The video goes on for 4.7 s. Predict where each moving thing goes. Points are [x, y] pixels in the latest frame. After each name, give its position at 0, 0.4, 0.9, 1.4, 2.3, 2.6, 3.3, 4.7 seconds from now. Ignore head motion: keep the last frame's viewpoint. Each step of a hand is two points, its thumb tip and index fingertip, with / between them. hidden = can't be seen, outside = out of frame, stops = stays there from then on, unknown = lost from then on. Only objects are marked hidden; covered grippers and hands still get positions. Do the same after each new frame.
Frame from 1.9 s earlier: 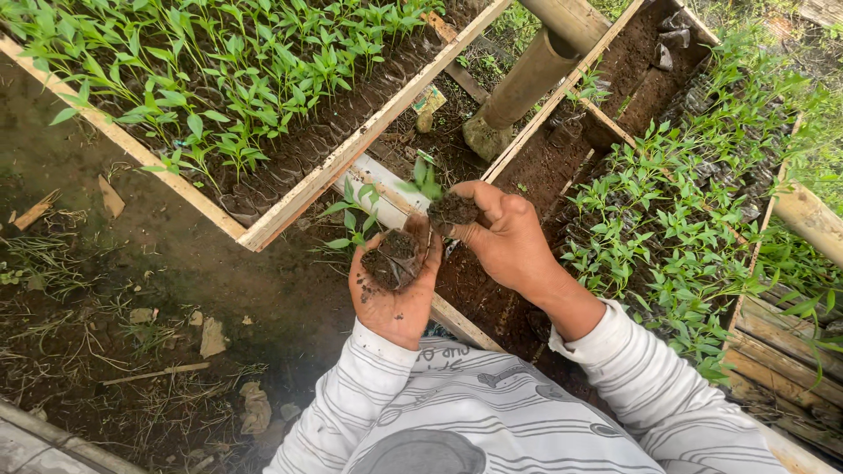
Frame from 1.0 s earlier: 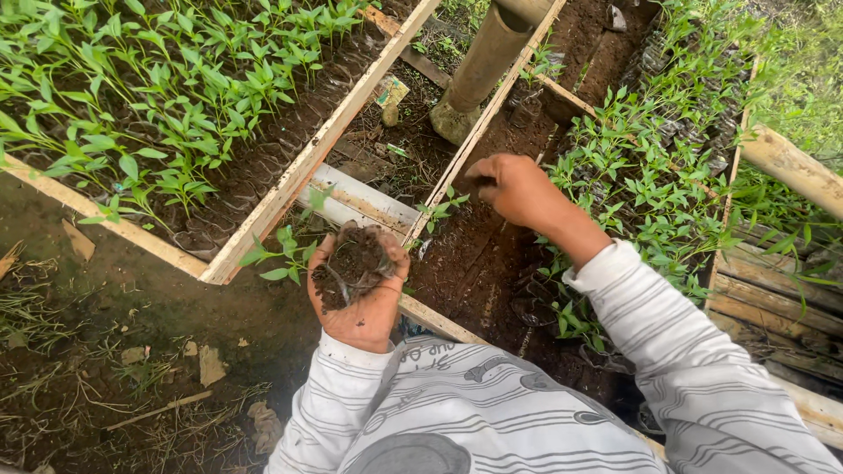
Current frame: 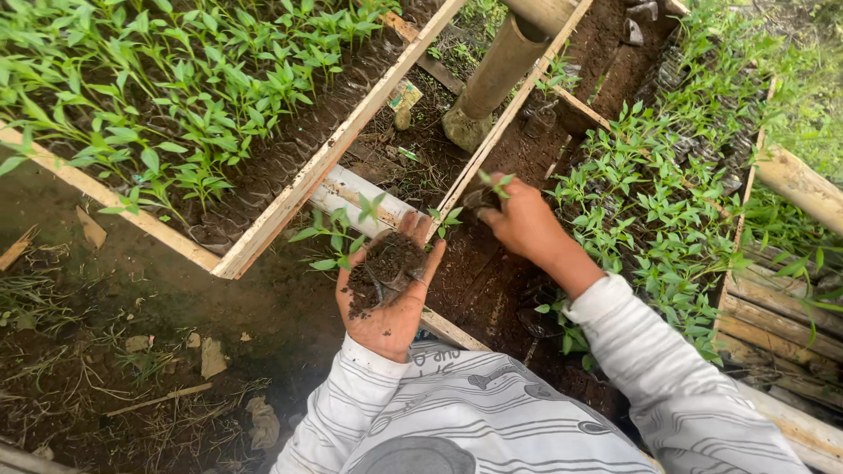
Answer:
bunch of seedlings in small polybags: [387, 267] [410, 265] [402, 267] [343, 270] [406, 284] [427, 294] [591, 296] [585, 396]
leafy seedling in a small polybag: [482, 200] [447, 231] [422, 244] hidden hidden hidden hidden hidden
leafy seedling in a small polybag: hidden hidden hidden [462, 223] [452, 243] [461, 257] hidden hidden
left hand: [362, 251]/[389, 220] [384, 247]/[407, 228] [376, 240]/[403, 213] [314, 251]/[343, 225] [383, 251]/[418, 223] [391, 255]/[422, 226] [499, 224]/[549, 213] [539, 314]/[538, 297]
right hand: [482, 218]/[484, 191] [454, 237]/[445, 217] [428, 248]/[422, 216] [463, 239]/[453, 212] [468, 233]/[463, 211] [438, 283]/[460, 238] [529, 306]/[585, 211] [551, 432]/[575, 345]

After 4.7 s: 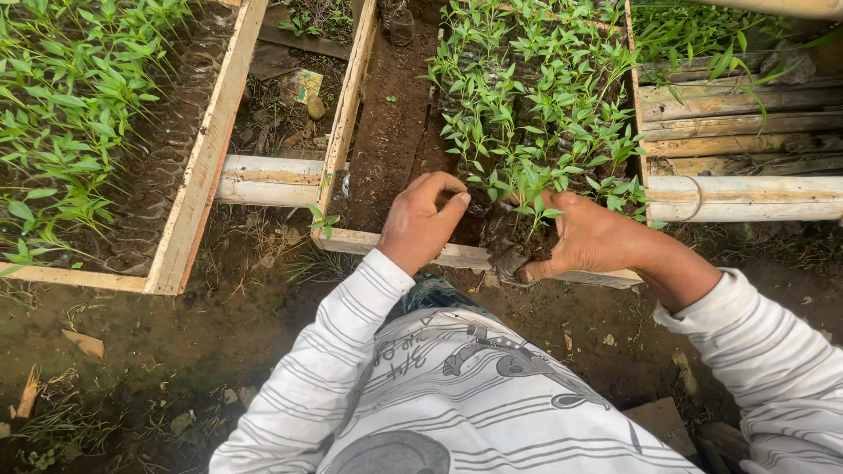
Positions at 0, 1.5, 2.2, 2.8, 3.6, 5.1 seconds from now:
bunch of seedlings in small polybags: [518, 240] [501, 226] [485, 227] [485, 227] [485, 227] hidden
small polybag with a tiny sprout: hidden hidden hidden [366, 196] [304, 282] [376, 139]
left hand: [463, 198]/[460, 186] [455, 212]/[447, 207] [444, 249]/[457, 248] [347, 303]/[361, 297] [297, 290]/[293, 269] [372, 137]/[373, 130]
right hand: [502, 285]/[505, 208] [512, 208]/[504, 193] [409, 175]/[390, 167] [389, 186]/[380, 190] [359, 215]/[333, 211] outside

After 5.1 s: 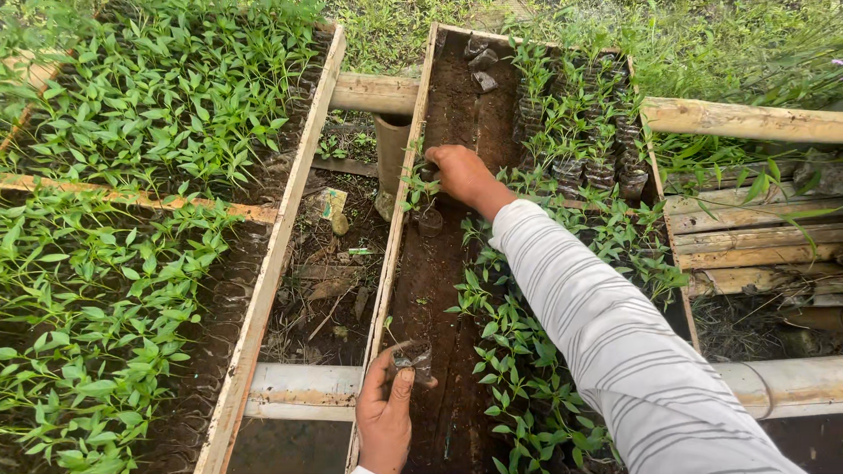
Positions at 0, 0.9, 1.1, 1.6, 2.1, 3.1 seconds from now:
small polybag with a tiny sprout: [411, 363] [422, 390] [430, 403] [469, 191] [452, 193] hidden
wooden tray partly filled with seedlings: [533, 230] [533, 230] [533, 230] [533, 230] [532, 222] [507, 259]
left hand: [407, 369]/[407, 346] [425, 390]/[393, 337] [429, 423]/[400, 366] [371, 415]/[353, 375] [373, 418]/[358, 379] [361, 435]/[368, 434]
right hand: [449, 175]/[438, 169] [434, 400]/[423, 365] [438, 415]/[430, 397] [484, 202]/[477, 190] [475, 204]/[465, 198] outside/[716, 428]

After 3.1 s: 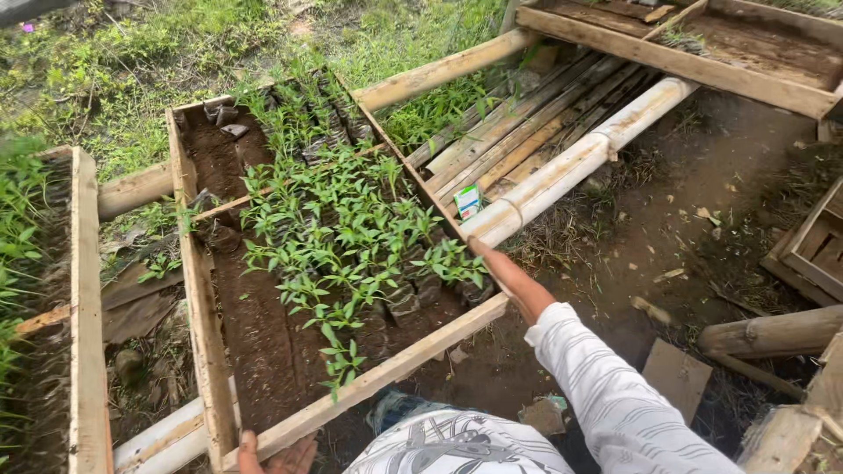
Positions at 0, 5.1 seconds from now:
wooden tray partly filled with seedlings: [316, 237] [261, 209]
bunch of small soil-filled polybags: [227, 118] [199, 128]
left hand: [246, 428]/[267, 432] outside
right hand: [468, 235]/[470, 236] [220, 142]/[204, 123]

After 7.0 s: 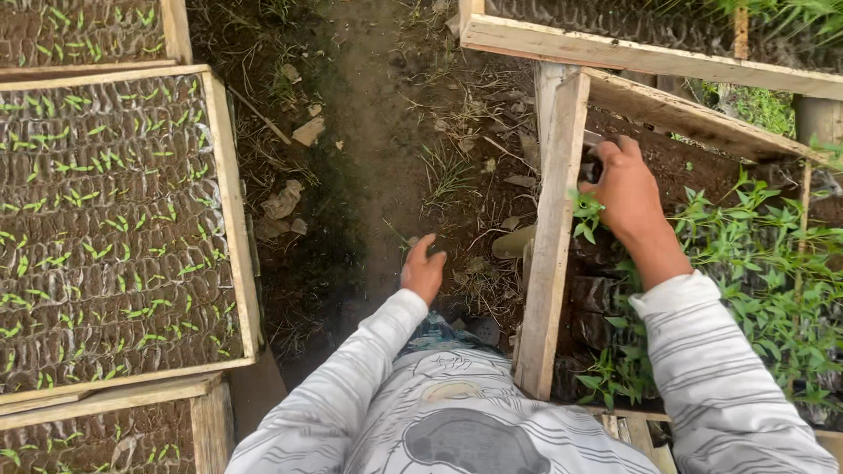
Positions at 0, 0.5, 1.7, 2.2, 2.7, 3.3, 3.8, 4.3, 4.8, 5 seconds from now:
small open polybag of soil: hidden hidden [586, 266] [605, 272] [694, 265] [707, 270] [710, 265] [693, 257] [688, 261] [715, 268]
small green seedling: hidden hidden hidden hidden [761, 165] [761, 165] [813, 164] [839, 244] [770, 265] [764, 270]
left hand: [441, 251]/[431, 234] [452, 252]/[457, 235] [577, 233]/[578, 264] [609, 237]/[621, 260] [699, 226]/[712, 254] [711, 234]/[724, 261] [707, 229]/[732, 257] [678, 229]/[701, 240] [677, 227]/[689, 243] [686, 232]/[692, 237]
right hand: [585, 187]/[597, 159] [612, 177]/[628, 175] [634, 302]/[590, 265] [803, 220]/[784, 210] [741, 170]/[752, 161] [755, 174]/[758, 174] [803, 165]/[809, 157] outside/[835, 258] [764, 276]/[758, 269] [742, 275]/[752, 269]

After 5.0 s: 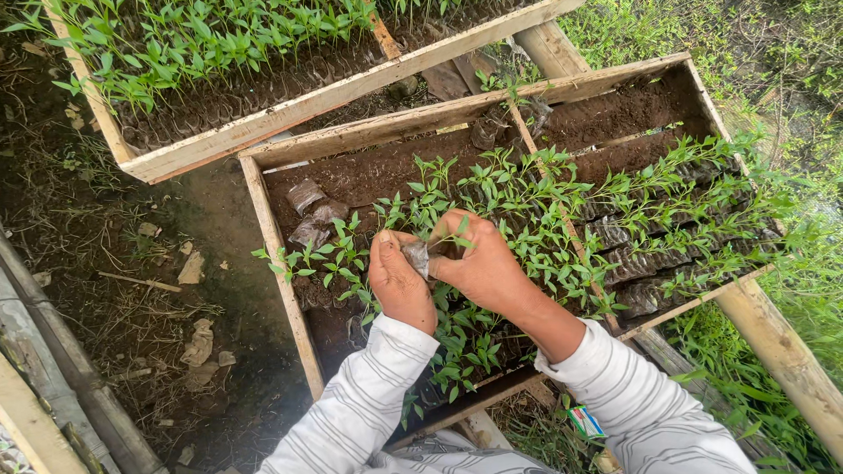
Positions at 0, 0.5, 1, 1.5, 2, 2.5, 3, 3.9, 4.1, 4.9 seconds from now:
small open polybag of soil: [418, 258] [420, 261] [485, 267] [550, 297] [608, 283] hidden hidden hidden hidden hidden
small green seedling: [441, 242] [427, 252] [495, 259] [554, 284] [613, 274] hidden hidden hidden hidden hidden
leafy seedling in a small polybag: hidden hidden hidden hidden hidden hidden [496, 126] [544, 322] [537, 329] [659, 304]
left hand: [380, 240]/[405, 233] [376, 235]/[406, 247] [469, 265]/[476, 252] [540, 301]/[548, 265] [500, 282]/[503, 252] [455, 259]/[456, 233] [455, 236]/[460, 218] [528, 332]/[528, 308] [531, 347]/[528, 316] [531, 324]/[545, 287]
right hand: [426, 257]/[432, 247] [424, 260]/[419, 242] [501, 271]/[494, 259] [563, 297]/[552, 289] [604, 279]/[605, 271] [566, 148]/[561, 149] [504, 133]/[502, 144] [555, 336]/[557, 301] [549, 345]/[549, 314] [648, 305]/[667, 301]

